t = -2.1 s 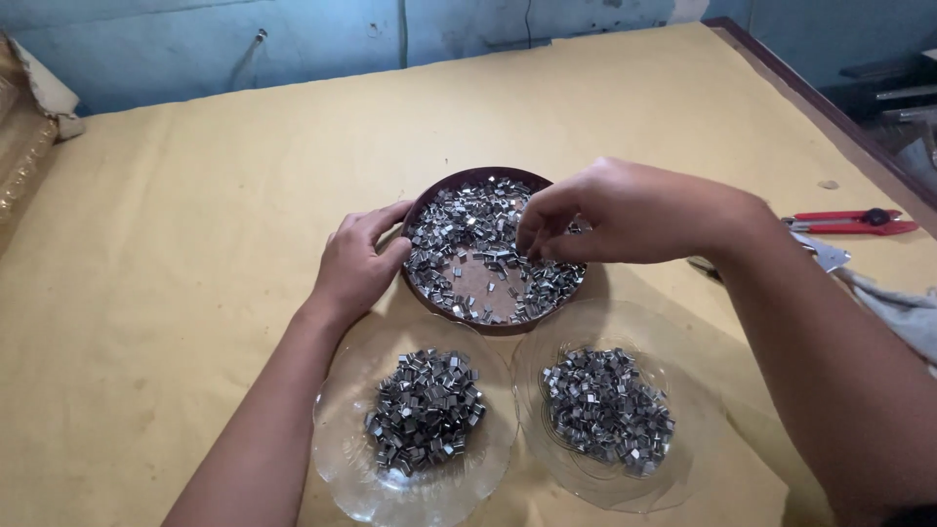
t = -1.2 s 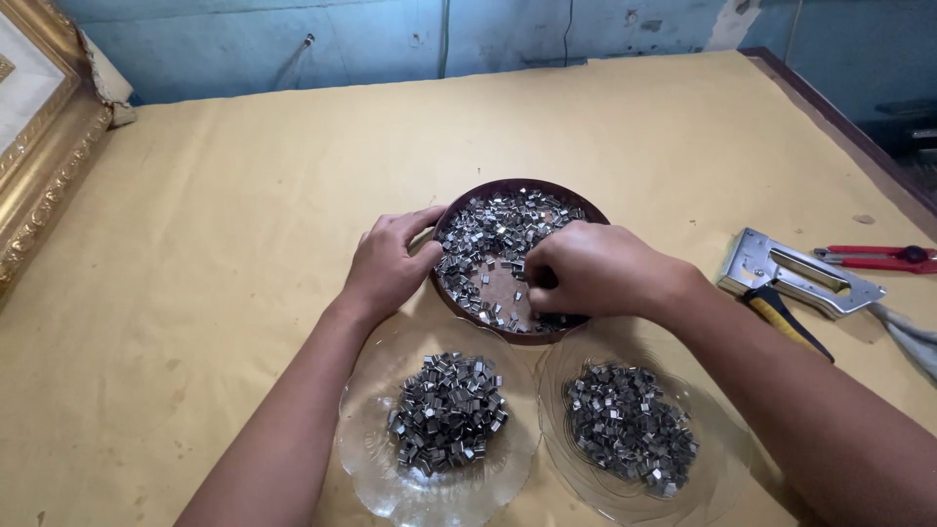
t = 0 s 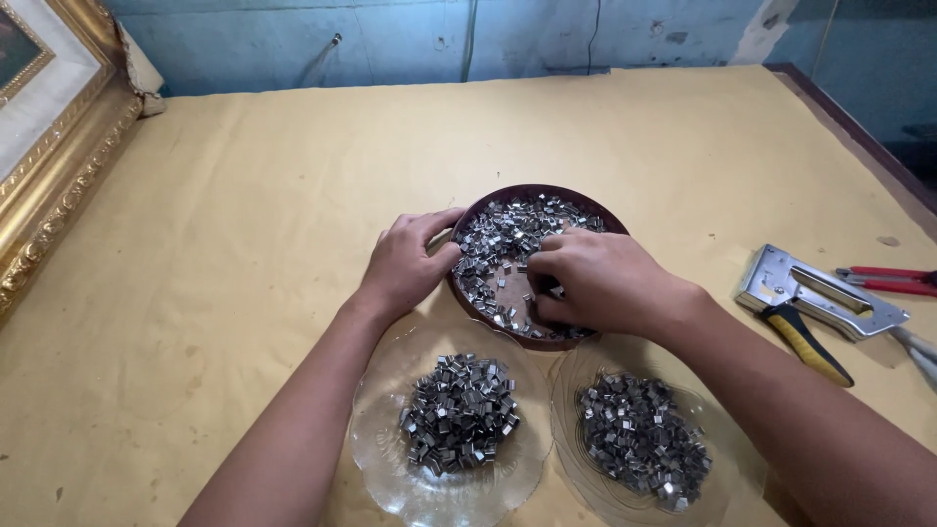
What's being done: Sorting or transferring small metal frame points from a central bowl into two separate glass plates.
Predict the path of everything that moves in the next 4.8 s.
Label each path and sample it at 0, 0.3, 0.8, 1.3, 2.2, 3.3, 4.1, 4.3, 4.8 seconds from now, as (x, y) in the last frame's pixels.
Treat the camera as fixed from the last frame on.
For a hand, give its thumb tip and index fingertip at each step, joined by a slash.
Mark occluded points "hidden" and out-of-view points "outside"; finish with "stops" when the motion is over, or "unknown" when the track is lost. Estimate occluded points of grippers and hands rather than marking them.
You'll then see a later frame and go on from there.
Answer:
right hand: (538, 304)/(544, 287) (525, 311)/(519, 320) (520, 316)/(518, 313) (536, 311)/(525, 315) (639, 302)/(626, 308) (547, 305)/(545, 292) (585, 302)/(574, 298) (574, 289)/(563, 287) (564, 303)/(552, 298)

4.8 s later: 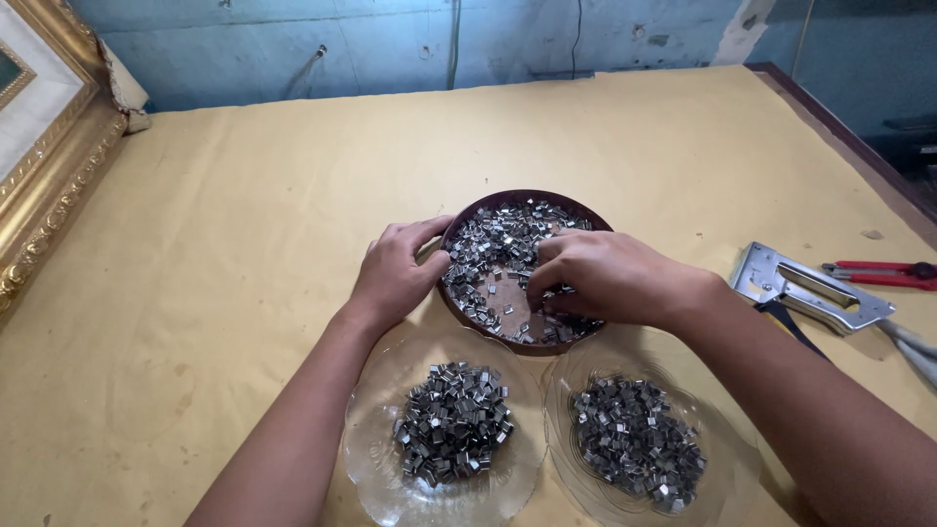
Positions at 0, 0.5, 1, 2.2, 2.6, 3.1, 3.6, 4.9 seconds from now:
right hand: (553, 307)/(541, 303) (548, 300)/(546, 286) (561, 289)/(561, 277) (592, 316)/(586, 310) (601, 292)/(584, 289) (552, 328)/(552, 323) (547, 317)/(538, 305) (576, 286)/(552, 278)

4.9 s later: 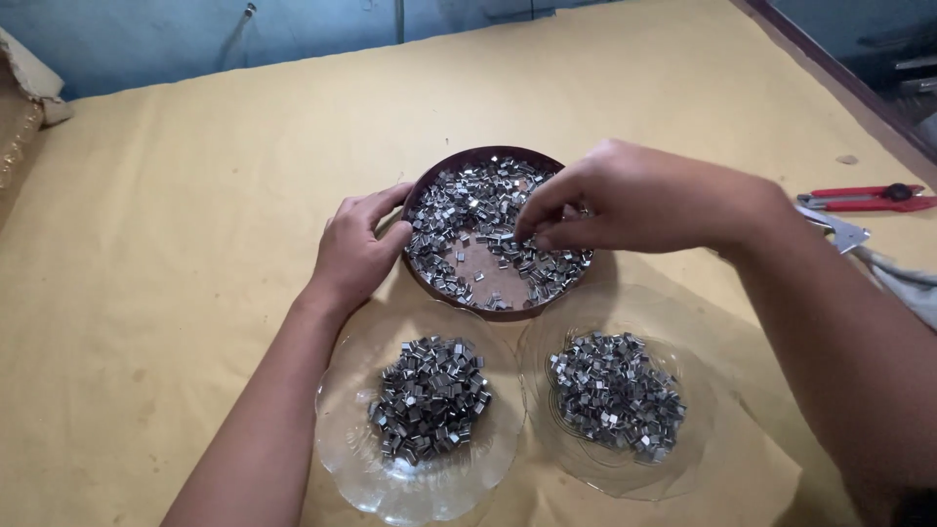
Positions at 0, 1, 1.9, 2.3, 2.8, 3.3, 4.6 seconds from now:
right hand: (540, 244)/(515, 238) (519, 234)/(462, 226) (519, 242)/(516, 233) (529, 229)/(539, 218) (541, 211)/(535, 213) (531, 216)/(529, 215) (510, 240)/(511, 228)

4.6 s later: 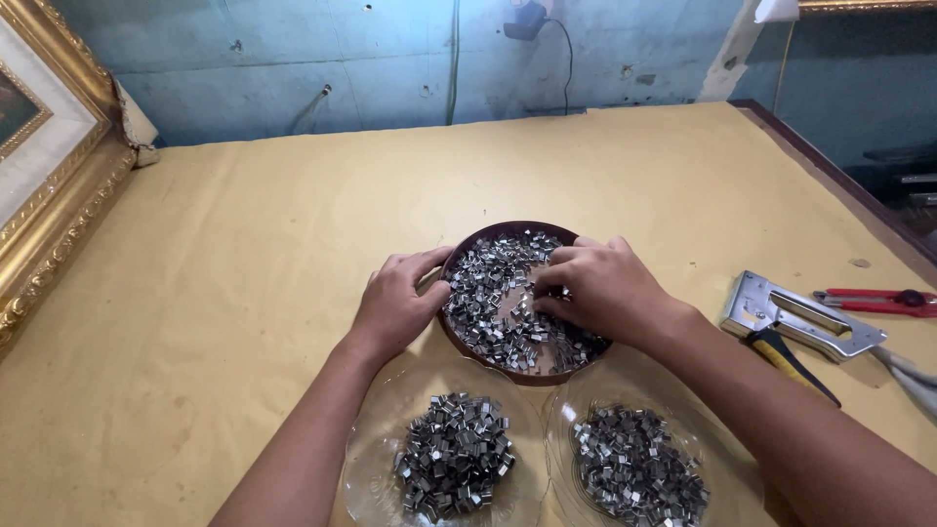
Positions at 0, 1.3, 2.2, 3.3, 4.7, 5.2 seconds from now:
left hand: (444, 287)/(456, 251) (446, 287)/(457, 249) (445, 287)/(458, 248) (443, 285)/(453, 250) (524, 313)/(540, 312) (522, 306)/(526, 293)
right hand: (537, 304)/(539, 293) (579, 276)/(573, 272) (576, 310)/(560, 299) (540, 322)/(545, 308) (589, 224)/(595, 264) (589, 222)/(600, 266)

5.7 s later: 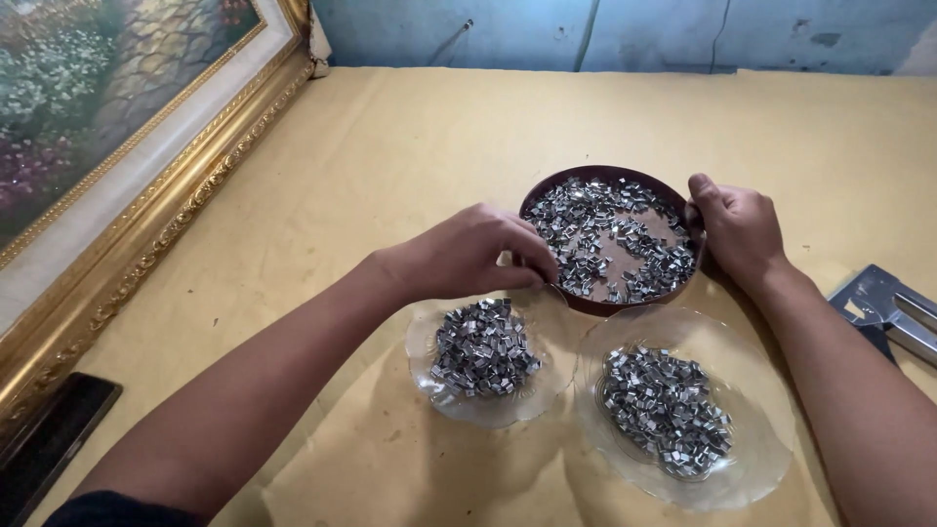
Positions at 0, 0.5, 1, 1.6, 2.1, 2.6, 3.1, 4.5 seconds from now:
small bunch of metal frame points: (553, 285) (519, 314) (521, 303) (515, 321) (518, 322) (614, 349) hidden hidden
left hand: (540, 281)/(556, 284) (516, 306)/(523, 311) (525, 305)/(539, 305) (523, 339)/(526, 337) (519, 341)/(512, 335) (601, 351)/(613, 334) (563, 281)/(565, 283) (597, 277)/(605, 275)

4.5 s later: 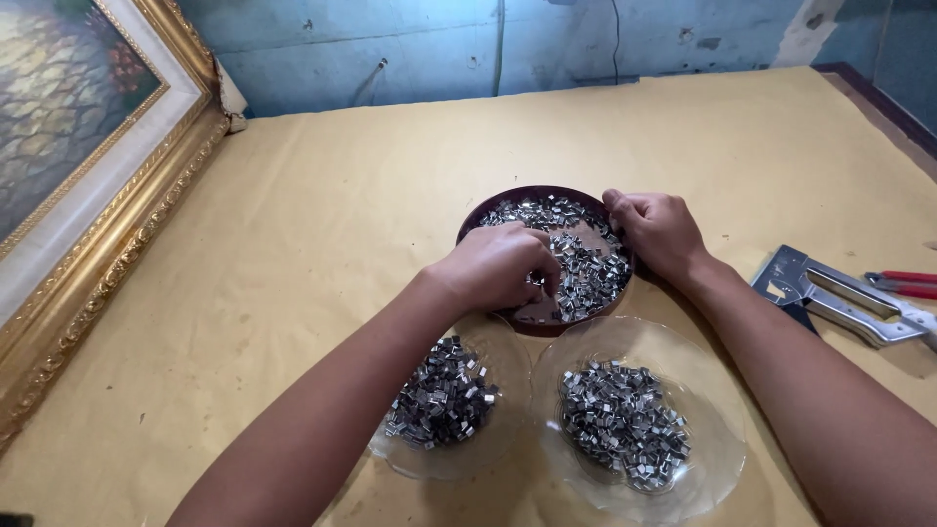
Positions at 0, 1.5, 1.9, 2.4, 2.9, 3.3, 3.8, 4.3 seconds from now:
left hand: (538, 297)/(544, 294) (482, 311)/(490, 311) (518, 309)/(530, 310) (543, 291)/(539, 284) (538, 294)/(531, 271) (486, 308)/(483, 300) (486, 291)/(480, 295) (509, 292)/(515, 289)

